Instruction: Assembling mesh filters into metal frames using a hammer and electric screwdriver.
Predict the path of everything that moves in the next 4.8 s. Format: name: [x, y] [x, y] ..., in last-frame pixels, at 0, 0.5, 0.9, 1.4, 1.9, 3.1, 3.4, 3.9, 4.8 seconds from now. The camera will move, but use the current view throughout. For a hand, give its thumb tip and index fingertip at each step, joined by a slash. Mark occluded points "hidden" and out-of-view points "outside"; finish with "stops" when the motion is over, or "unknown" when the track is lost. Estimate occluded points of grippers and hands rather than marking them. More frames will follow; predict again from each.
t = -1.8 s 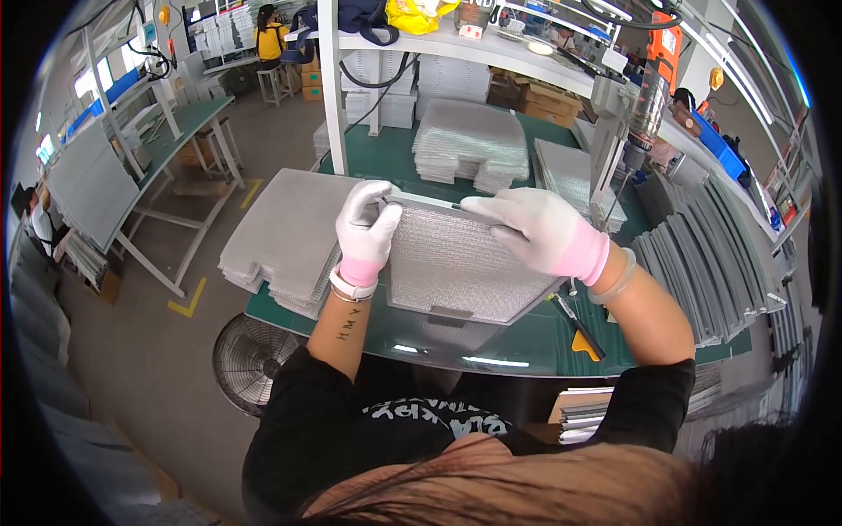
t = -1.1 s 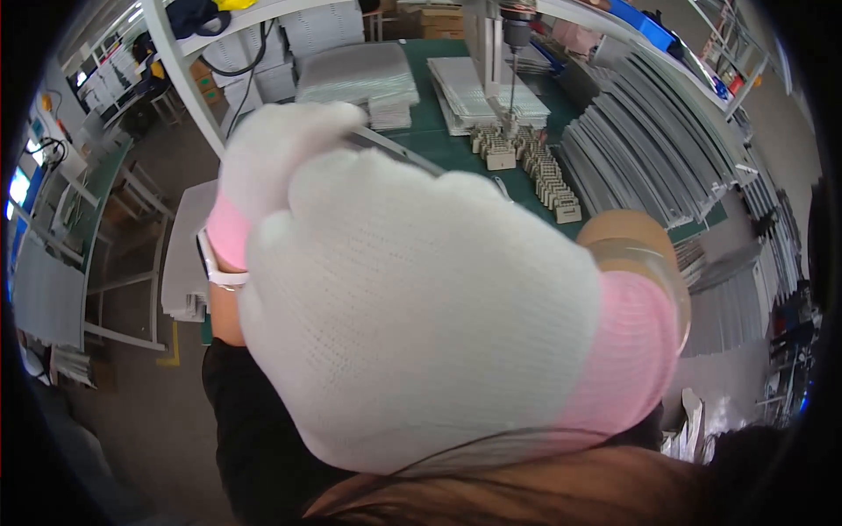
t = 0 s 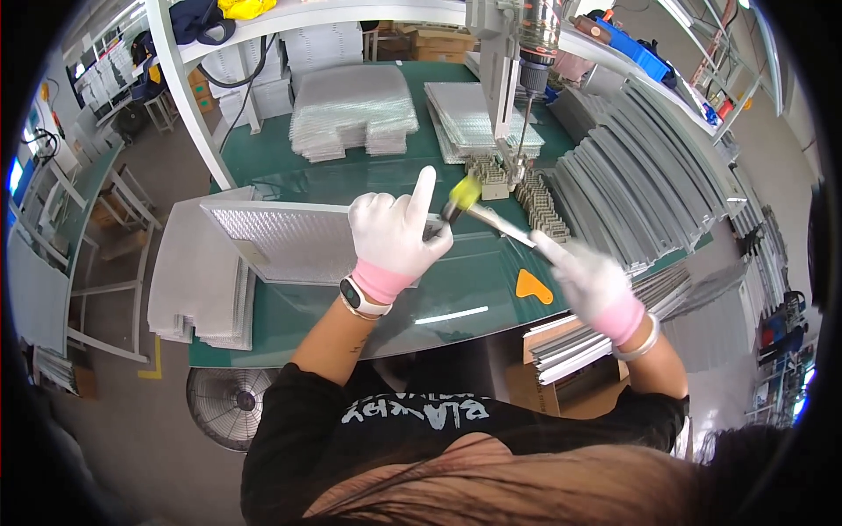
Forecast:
framed metal mesh filter: [313, 242] [315, 240] [355, 213] [335, 264] [354, 213] [349, 225] [346, 220] [341, 224] [336, 242]
hammer with yellow-green tip: [516, 233] [500, 257] [494, 291] stops
orange electric screwdriver with screw feeder: [535, 50] [535, 50] [535, 50] [553, 50] [609, 55] [549, 128] [590, 105] [582, 93] [481, 110]
left hand: [434, 222]/[427, 171] [438, 219]/[433, 172] [464, 260]/[449, 259] [458, 253]/[441, 255] [469, 247]/[450, 251] [460, 253]/[465, 241] [463, 258]/[466, 239] [474, 266]/[464, 250] [478, 262]/[459, 256]
right hand: [566, 263]/[557, 223] [524, 292]/[513, 261] [547, 96]/[598, 43] outside outside [603, 87]/[554, 68] [639, 63]/[599, 47] [648, 41]/[597, 17] [503, 60]/[449, 38]

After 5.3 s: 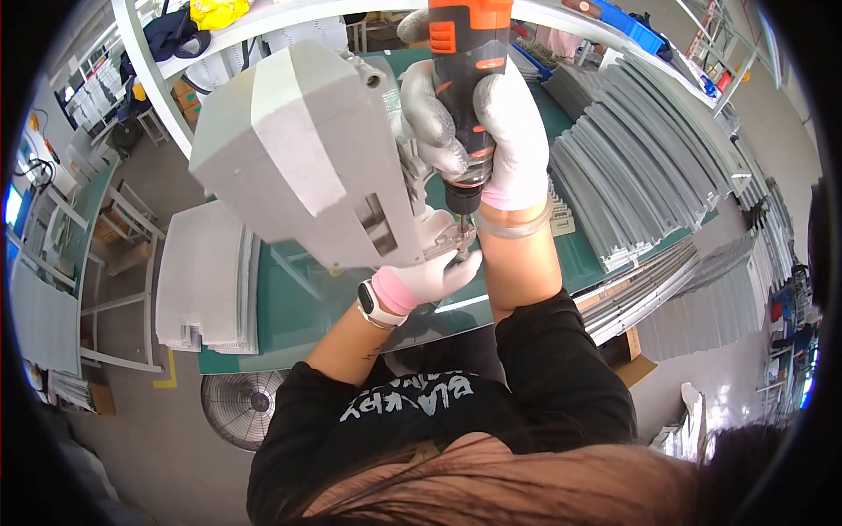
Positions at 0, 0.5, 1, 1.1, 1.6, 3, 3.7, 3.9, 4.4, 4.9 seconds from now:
framed metal mesh filter: [345, 271] [345, 263] [390, 323] [401, 332] [453, 373] [459, 370] [375, 280] [381, 277] [372, 292] [372, 292]
hammer with yellow-green tip: [488, 279] [488, 279] [488, 279] [488, 279] [488, 279] [488, 279] [488, 279] [488, 279] [488, 239] [436, 221]
orange electric screwdriver with screw feeder: [467, 112] [540, 82] [516, 140] [521, 151] [520, 276] [477, 296] [586, 45] [595, 53] [467, 9] [467, 9]
left hand: [475, 257]/[452, 254] [406, 348]/[384, 344] [362, 310]/[345, 273] [379, 297]/[365, 265] [442, 367]/[429, 352] [444, 364]/[437, 344] [358, 205]/[339, 208] [360, 202]/[342, 204] [314, 305]/[306, 286] [323, 396]/[316, 381]
right hand: [494, 77]/[425, 41] outside [528, 45]/[479, 45] [535, 58]/[486, 49] [594, 155]/[519, 92] [544, 199]/[466, 153] [582, 16]/[599, 9] [576, 49]/[600, 21] [500, 273]/[498, 247] [456, 248]/[447, 220]

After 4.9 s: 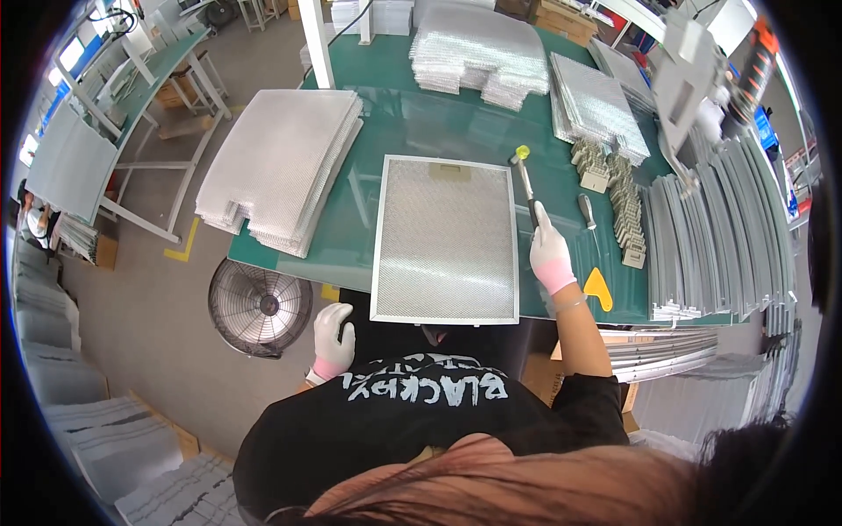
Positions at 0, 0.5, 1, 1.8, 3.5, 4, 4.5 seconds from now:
framed metal mesh filter: [447, 239] [447, 239] [441, 228] [431, 163] [479, 289] hidden hidden
hammer with yellow-green tip: [531, 200] [420, 181] [544, 188] [548, 241] [577, 264] stops
left hand: [347, 325]/[348, 307] [377, 301]/[391, 278] [383, 268]/[393, 258] [536, 175]/[529, 166] [302, 276]/[382, 278] [294, 209]/[251, 190] [245, 159]/[224, 156]
right hand: [537, 233]/[539, 203] [440, 208]/[431, 183] [536, 242]/[546, 209] [536, 273]/[520, 268] [563, 313]/[563, 302] [807, 310]/[806, 298] [799, 302]/[799, 297]

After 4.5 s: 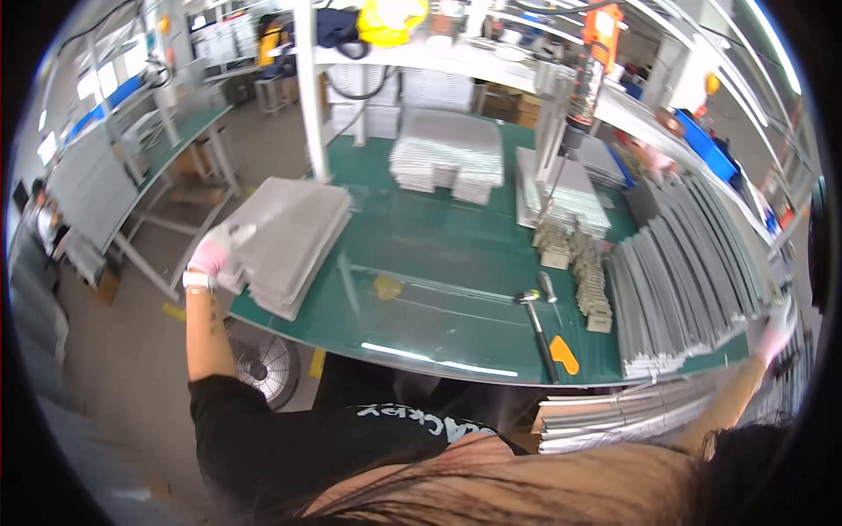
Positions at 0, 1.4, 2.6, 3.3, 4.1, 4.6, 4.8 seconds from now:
fine gray notched mesh sheet: [279, 234] [420, 289] [435, 274] [435, 274] hidden hidden hidden
shiny notched mesh sheet: [447, 142] [447, 142] [459, 148] [447, 244] [432, 283] stops
left hand: [258, 229]/[241, 224] [373, 341]/[365, 309] [424, 134]/[412, 121] [363, 241]/[365, 220] [388, 307]/[371, 284] stops
right hand: [788, 306]/[787, 303] [477, 352]/[481, 329] [469, 332]/[481, 306] [515, 317]/[518, 298] [471, 309]/[489, 286] [470, 310]/[484, 291] [470, 309]/[483, 290]

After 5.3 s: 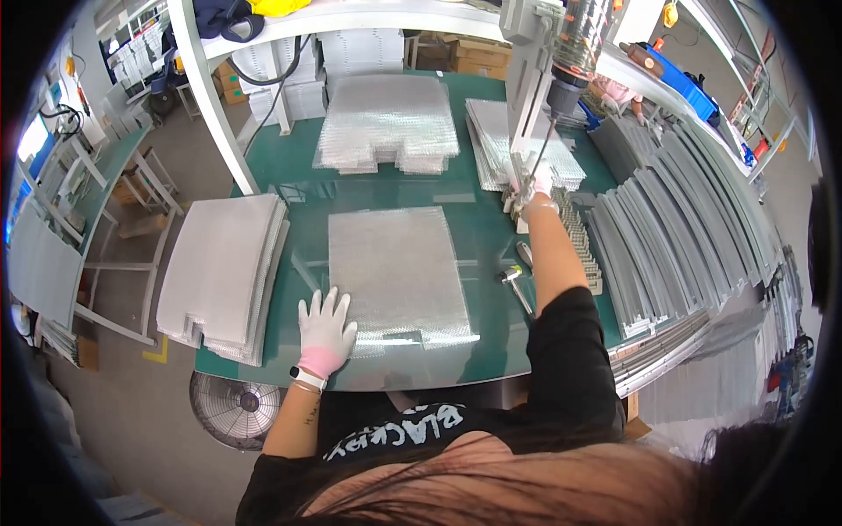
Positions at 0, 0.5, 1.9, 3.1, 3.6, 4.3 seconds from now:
shiny notched mesh sheet: [524, 139] [503, 134] [388, 289] [400, 282] [392, 284] [392, 285]
left hand: [349, 329]/[339, 299] [352, 326]/[342, 295] [362, 324]/[343, 292] [327, 302]/[325, 291] [347, 321]/[329, 304] [351, 324]/[331, 299]
right hand: [499, 168]/[514, 165] [511, 160]/[533, 151] [447, 322]/[466, 284] [475, 305]/[476, 282] [456, 326]/[459, 304] [455, 323]/[456, 304]

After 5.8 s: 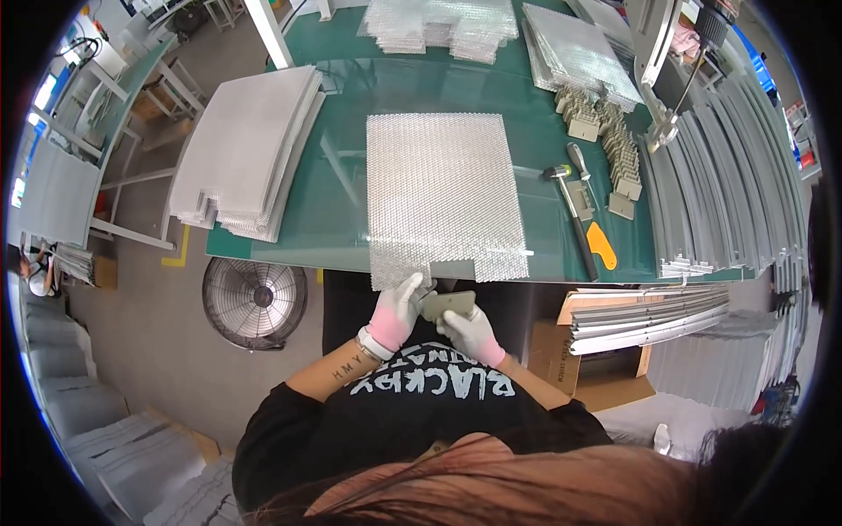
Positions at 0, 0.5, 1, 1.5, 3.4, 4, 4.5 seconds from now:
olive-gray plastic latch: [447, 306] [446, 293] [442, 295] [445, 292] [431, 229] stops
long metal frame strip: hidden hidden hidden hidden [546, 319] [444, 332] [452, 383]
left hand: [413, 273]/[426, 272] [413, 284]/[424, 287] [431, 291]/[438, 299] [425, 342]/[436, 339] [476, 323]/[492, 312] [221, 235]/[255, 227] [335, 267]/[369, 288]
right hand: [446, 314]/[440, 303] [455, 293]/[442, 288] [470, 286]/[460, 292] [457, 295]/[442, 298] [442, 329]/[440, 321] [635, 331]/[627, 322] [620, 161]/[602, 167]

